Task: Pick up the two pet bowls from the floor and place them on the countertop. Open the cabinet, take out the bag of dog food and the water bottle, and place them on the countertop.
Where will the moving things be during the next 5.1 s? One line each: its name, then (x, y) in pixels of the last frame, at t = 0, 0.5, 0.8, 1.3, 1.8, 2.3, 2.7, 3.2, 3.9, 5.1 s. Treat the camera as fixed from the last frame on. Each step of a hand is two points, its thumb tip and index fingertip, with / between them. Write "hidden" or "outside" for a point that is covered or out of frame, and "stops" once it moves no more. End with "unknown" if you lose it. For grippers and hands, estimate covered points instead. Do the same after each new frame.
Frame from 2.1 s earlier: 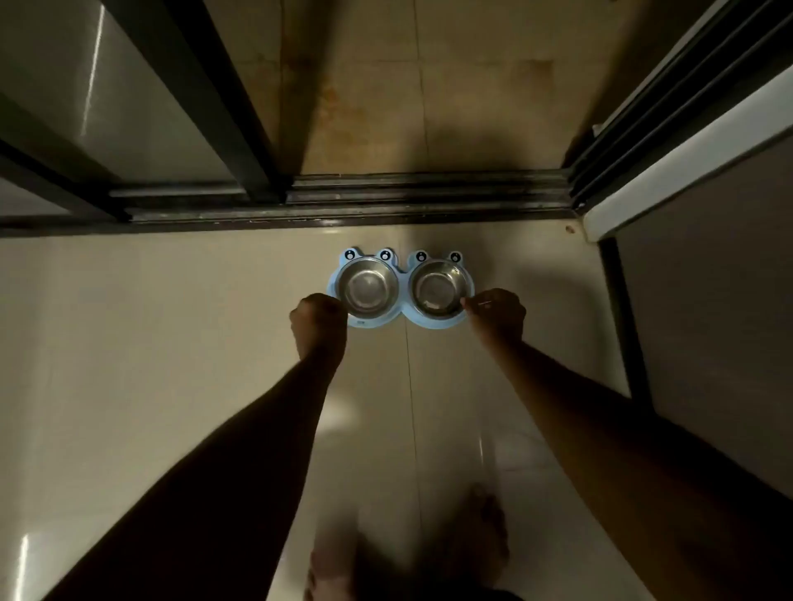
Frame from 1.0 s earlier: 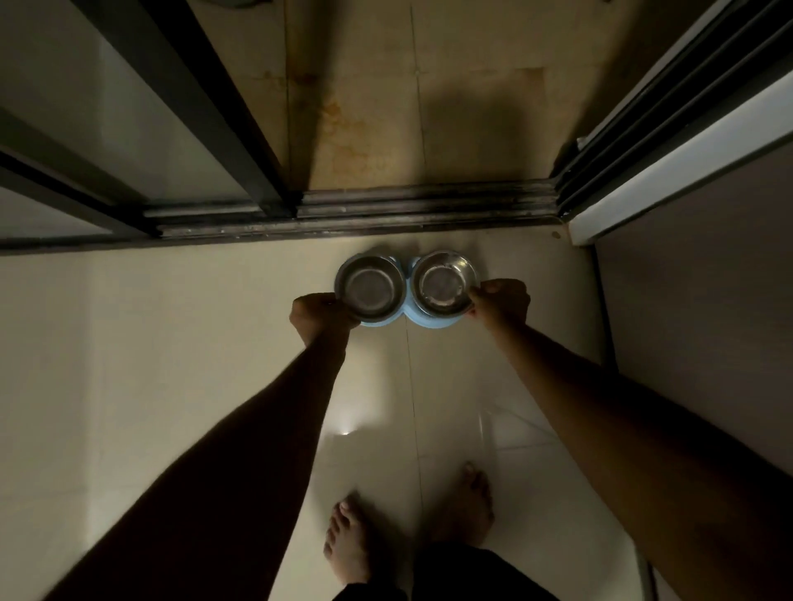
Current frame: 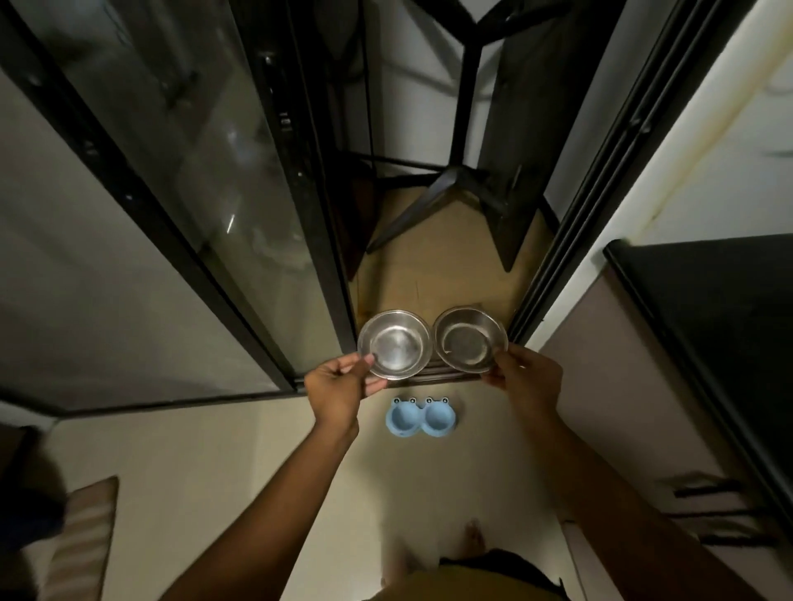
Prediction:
steel pet bowl: (395, 344) (493, 302) (649, 288) outside outside outside stops
steel pet bowl: (470, 340) (587, 325) (745, 338) outside outside outside stops
left hand: (372, 359)/(366, 359) (463, 310)/(456, 311) (610, 292)/(612, 292) (779, 318)/(768, 310) outside outside outside outside unknown
right hand: (497, 351)/(495, 349) (620, 345)/(617, 337) (792, 366)/(784, 358) outside outside outside outside outside unknown

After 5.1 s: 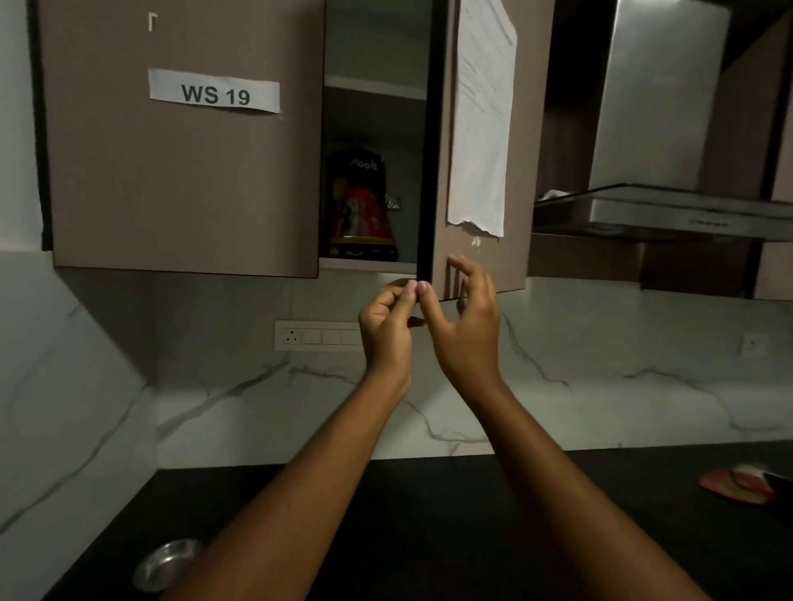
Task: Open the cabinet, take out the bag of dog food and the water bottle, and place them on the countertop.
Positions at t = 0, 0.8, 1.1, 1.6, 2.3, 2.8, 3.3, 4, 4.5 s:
brown cabinet door with paper notice: (486, 142) (626, 130) (636, 159) stops
black and red dog food bag: (359, 207) (359, 207) (359, 207) (359, 207) (359, 207) (365, 208) (375, 202) (384, 190) (400, 190)
left hand: (411, 286)/(426, 292) (699, 319)/(709, 306) (623, 353)/(633, 330) (438, 308)/(440, 295) (370, 237)/(358, 216) (364, 232)/(327, 217) (381, 236)/(345, 217) (377, 231)/(364, 217) (385, 241)/(367, 217)
right hand: (425, 283)/(449, 260) (723, 322)/(755, 288) (626, 375)/(691, 336) (444, 317)/(458, 293) (379, 227)/(388, 216) (368, 227)/(379, 227) (389, 231)/(398, 230) (394, 224)/(400, 219) (412, 236)/(421, 221)

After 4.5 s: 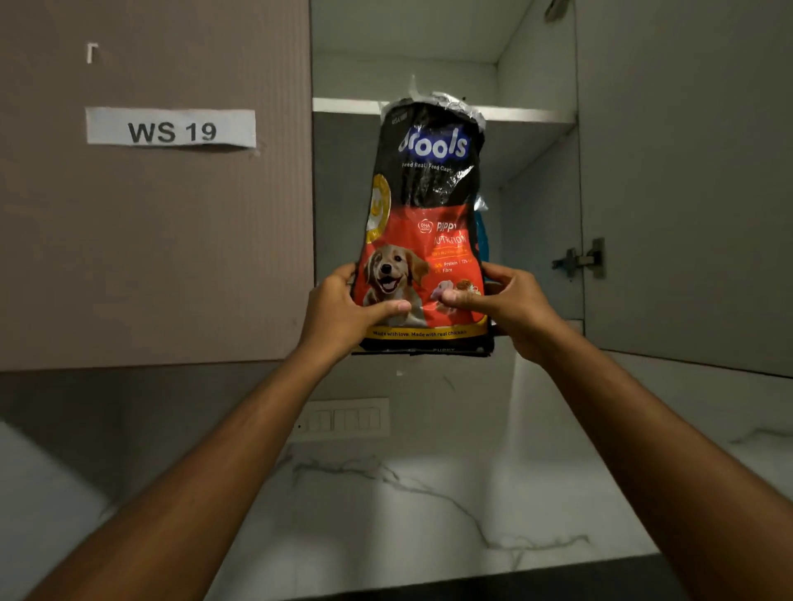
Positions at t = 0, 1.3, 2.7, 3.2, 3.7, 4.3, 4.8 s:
black and red dog food bag: (425, 229) outside outside stops
blue water bottle: (481, 235) (481, 235) (481, 235) (481, 235) (481, 235) (472, 254) (475, 244)
left hand: (408, 304)/(379, 271) outside (464, 588)/(446, 546) (474, 322)/(458, 295) (472, 280)/(461, 263) (471, 284)/(462, 267) (477, 266)/(452, 252)
right hand: (448, 293)/(457, 269) outside outside/(485, 538) (490, 319)/(499, 296) (477, 270)/(487, 255) (460, 285)/(482, 263) (464, 279)/(485, 271)

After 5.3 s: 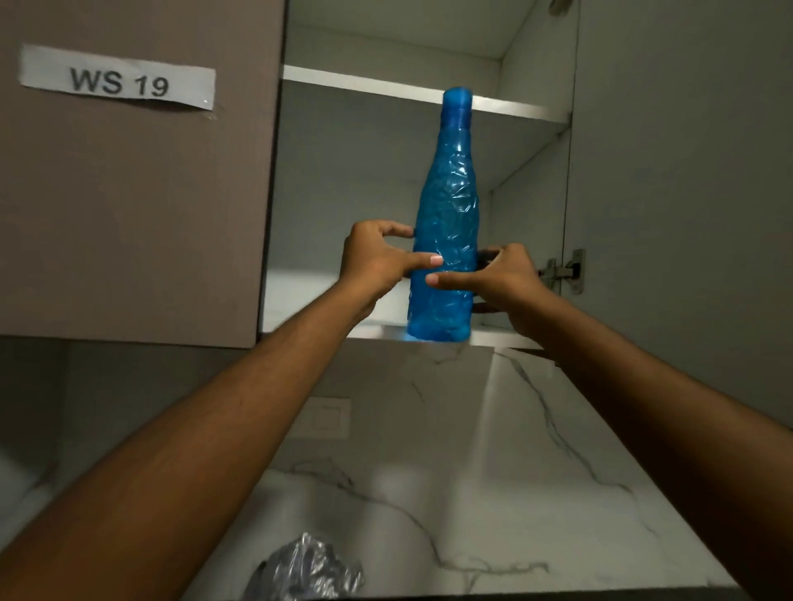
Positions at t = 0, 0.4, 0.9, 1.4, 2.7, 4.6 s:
brown cabinet door with paper notice: (684, 192) (684, 192) (684, 192) (684, 192) (684, 192) (496, 188)
blue water bottle: (446, 219) (455, 327) (426, 562) outside outside outside
left hand: (441, 256)/(411, 233) (452, 389)/(411, 353) outside/(388, 599) outside outside (495, 482)/(517, 400)
right hand: (431, 276)/(454, 260) (446, 422)/(459, 376) outside/(441, 597) outside outside (529, 474)/(525, 407)

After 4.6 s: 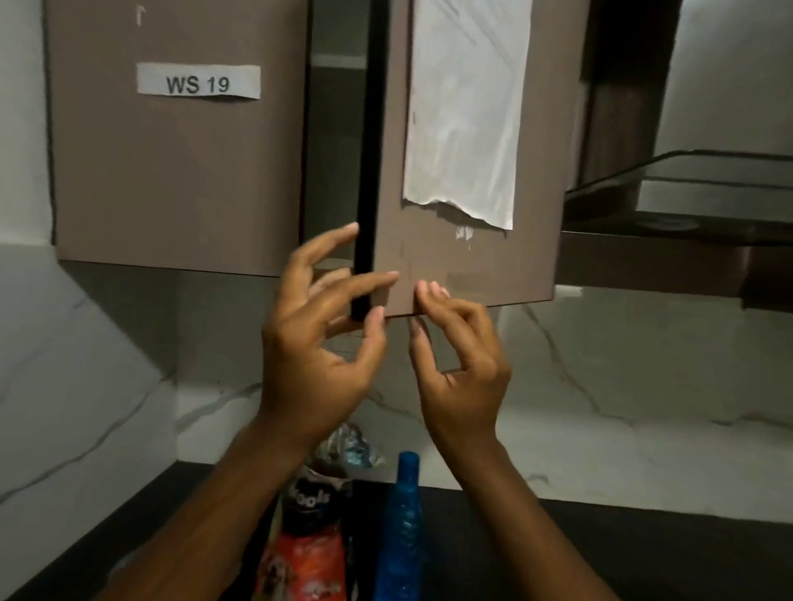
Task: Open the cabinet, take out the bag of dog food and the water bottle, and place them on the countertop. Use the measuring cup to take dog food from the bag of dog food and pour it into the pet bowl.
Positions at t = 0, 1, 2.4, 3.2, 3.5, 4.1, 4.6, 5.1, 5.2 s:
brown cabinet door with paper notice: (471, 149) (440, 199) (395, 270) stops
orange-red measuring cup: hidden hidden (324, 496) (310, 504) (293, 506) (305, 502) (332, 475) (322, 448) (301, 441)
left hand: (379, 305)/(387, 266) (326, 313)/(329, 271) (290, 472)/(284, 444) (262, 505)/(260, 470) (257, 499)/(251, 468) (258, 498)/(251, 470) (265, 487)/(257, 457) (266, 455)/(271, 443) (249, 439)/(260, 433)
right hand: (425, 324)/(426, 288) (341, 310)/(338, 279) (313, 479)/(314, 476) (316, 475)/(318, 474) (293, 495)/(293, 475) (328, 482)/(321, 496) (356, 470)/(343, 473) (346, 446)/(327, 445) (325, 441)/(308, 442)

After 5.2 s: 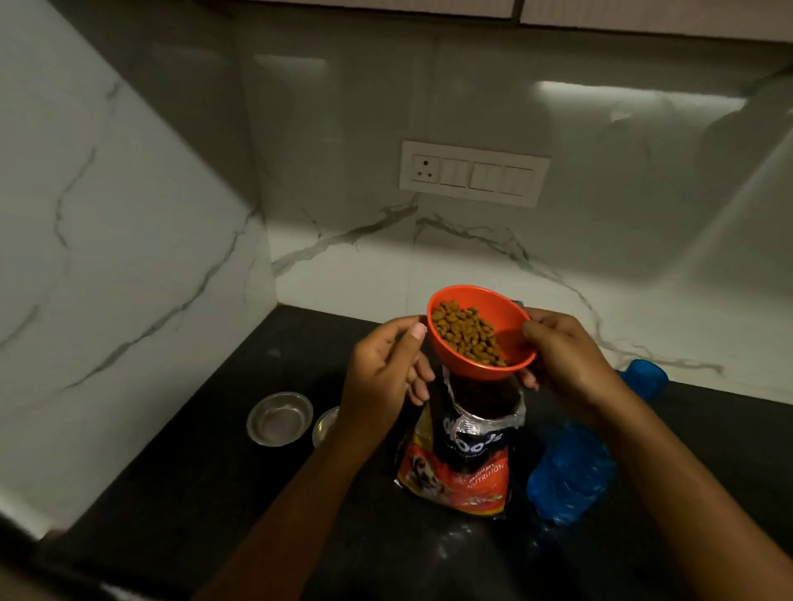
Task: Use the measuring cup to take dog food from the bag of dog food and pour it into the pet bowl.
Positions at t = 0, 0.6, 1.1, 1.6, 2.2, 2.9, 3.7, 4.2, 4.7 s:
orange-red measuring cup: (482, 332) (311, 342) (286, 378) (293, 385) (285, 395) (284, 385) (281, 382) (285, 369) (315, 378)
left hand: (416, 330)/(433, 324) (240, 332)/(266, 357) (249, 371)/(258, 374) (261, 392)/(266, 384) (254, 406)/(257, 393) (253, 398)/(255, 385) (248, 400)/(248, 392) (250, 386)/(253, 375) (283, 373)/(288, 364)
right hand: (520, 336)/(495, 336) (351, 335)/(331, 334) (308, 370)/(309, 361) (317, 378)/(314, 368) (310, 403)/(315, 375) (312, 396)/(313, 370) (304, 397)/(311, 374) (309, 387)/(318, 364) (343, 381)/(342, 370)

